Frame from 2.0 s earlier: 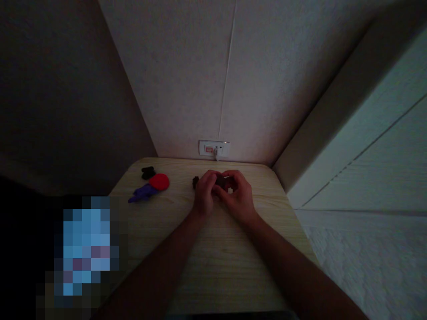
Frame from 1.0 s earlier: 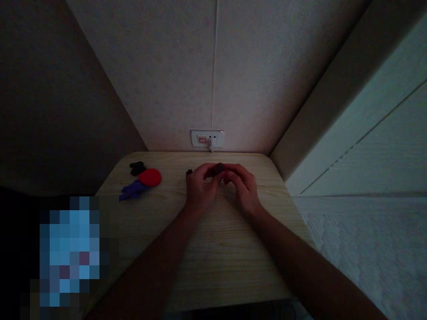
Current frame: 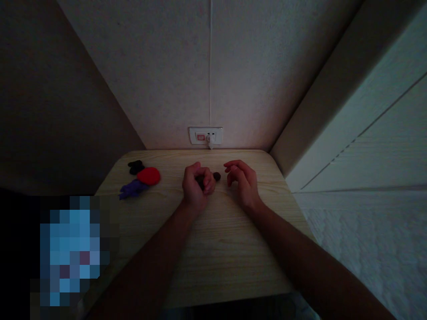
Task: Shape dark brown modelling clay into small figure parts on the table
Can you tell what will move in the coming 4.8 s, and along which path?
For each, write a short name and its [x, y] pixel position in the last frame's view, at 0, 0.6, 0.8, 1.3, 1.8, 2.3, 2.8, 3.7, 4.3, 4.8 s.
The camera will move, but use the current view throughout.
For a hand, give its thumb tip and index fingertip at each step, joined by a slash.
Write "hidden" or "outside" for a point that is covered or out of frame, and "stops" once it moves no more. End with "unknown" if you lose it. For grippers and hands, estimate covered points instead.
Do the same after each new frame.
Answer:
large dark brown clay lump: [201, 180] [213, 172] [213, 175] [206, 171] [214, 172] [203, 169] [199, 174] [219, 169] [217, 173] [216, 176]
left hand: [200, 159]/[204, 184] [212, 165]/[214, 162] [217, 160]/[218, 164] [200, 149]/[212, 165] [212, 157]/[217, 170] [201, 150]/[206, 155] [203, 159]/[198, 178] [233, 173]/[225, 165] [214, 157]/[218, 157] [211, 158]/[215, 157]
right hand: [231, 166]/[224, 167] [229, 167]/[222, 169] [228, 168]/[223, 167] [212, 180]/[218, 169] [210, 181]/[217, 182] [220, 175]/[222, 179] [223, 174]/[222, 177] [233, 166]/[229, 166] [223, 173]/[214, 164] [214, 179]/[213, 176]

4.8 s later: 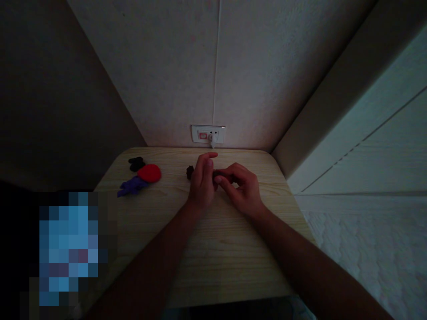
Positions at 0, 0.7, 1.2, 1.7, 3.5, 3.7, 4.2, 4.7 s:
large dark brown clay lump: [218, 176] [222, 167] [223, 165] [227, 165] [226, 171] [227, 175] [230, 175] [234, 174]
small irregular dark brown clay piece: [190, 172] [190, 172] [190, 172] [190, 172] hidden hidden hidden [196, 163]
left hand: [214, 157]/[218, 156] [221, 161]/[226, 160] [216, 157]/[226, 157] [232, 170]/[226, 156] [221, 174]/[222, 153] [215, 167]/[216, 162] [218, 163]/[212, 171] [191, 157]/[190, 158]
right hand: [216, 179]/[215, 176] [226, 167]/[223, 166] [230, 165]/[227, 165] [227, 168]/[225, 158] [222, 172]/[218, 160] [216, 177]/[214, 167] [218, 173]/[219, 174] [231, 165]/[232, 163]

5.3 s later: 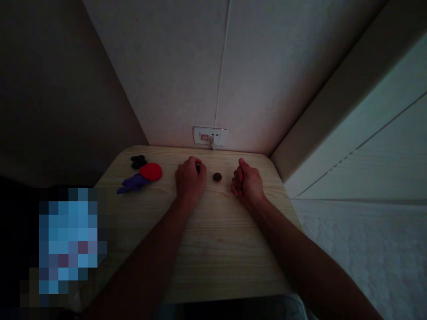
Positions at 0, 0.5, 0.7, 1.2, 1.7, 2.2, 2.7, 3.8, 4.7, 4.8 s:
large dark brown clay lump: [241, 180] [242, 175] [243, 177] [245, 179] [234, 175] [233, 174] [229, 173] [230, 167] [227, 170] [224, 168]
left hand: [201, 165]/[202, 165] [184, 159]/[188, 159] [181, 159]/[184, 159] [250, 191]/[242, 188] [240, 179]/[233, 174] [239, 175]/[236, 177] [229, 165]/[226, 179] [233, 168]/[227, 181] [227, 168]/[228, 172] [227, 166]/[229, 166]
right hand: [239, 157]/[242, 177] [236, 164]/[243, 176] [238, 163]/[246, 175] [242, 163]/[245, 174] [250, 158]/[237, 170] [236, 162]/[238, 175] [226, 171]/[229, 182] [232, 166]/[232, 181] [221, 182]/[231, 187] [219, 186]/[230, 188]

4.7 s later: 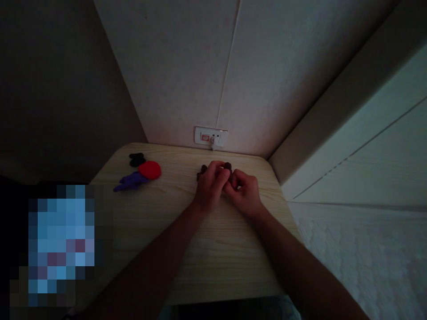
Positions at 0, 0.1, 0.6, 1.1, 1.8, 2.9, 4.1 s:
large dark brown clay lump: [227, 171] [224, 168] [205, 176] [204, 175] [223, 180] [227, 170] [209, 171]
left hand: [228, 169]/[228, 173] [228, 167]/[229, 167] [197, 163]/[204, 168] [207, 158]/[204, 183] [220, 172]/[227, 173] [231, 171]/[233, 170] [211, 155]/[216, 168]
right hand: [221, 182]/[231, 188] [218, 187]/[229, 189] [230, 175]/[231, 181] [229, 175]/[230, 184] [211, 192]/[214, 166] [220, 183]/[226, 162] [231, 173]/[230, 162]

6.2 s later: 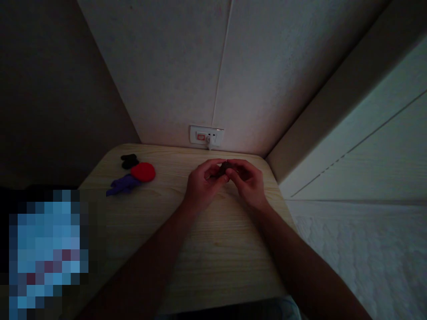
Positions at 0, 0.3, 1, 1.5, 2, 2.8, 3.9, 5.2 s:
right hand: [226, 171]/[226, 162] [228, 171]/[228, 164] [227, 171]/[228, 167] [228, 171]/[229, 165] [230, 171]/[230, 167] [233, 169]/[234, 173] stops

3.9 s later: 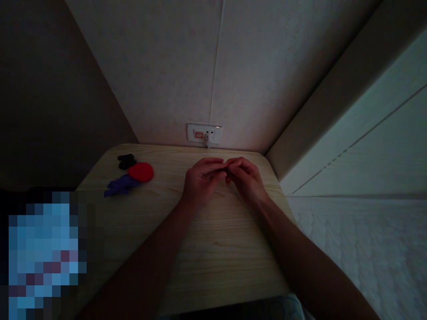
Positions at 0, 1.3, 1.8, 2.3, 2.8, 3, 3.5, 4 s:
right hand: [230, 167]/[232, 171] [230, 167]/[231, 168] [227, 169]/[229, 165] [227, 168]/[229, 167] [228, 167]/[229, 167] [224, 171]/[226, 165] [223, 172]/[227, 170] [229, 167]/[229, 167]

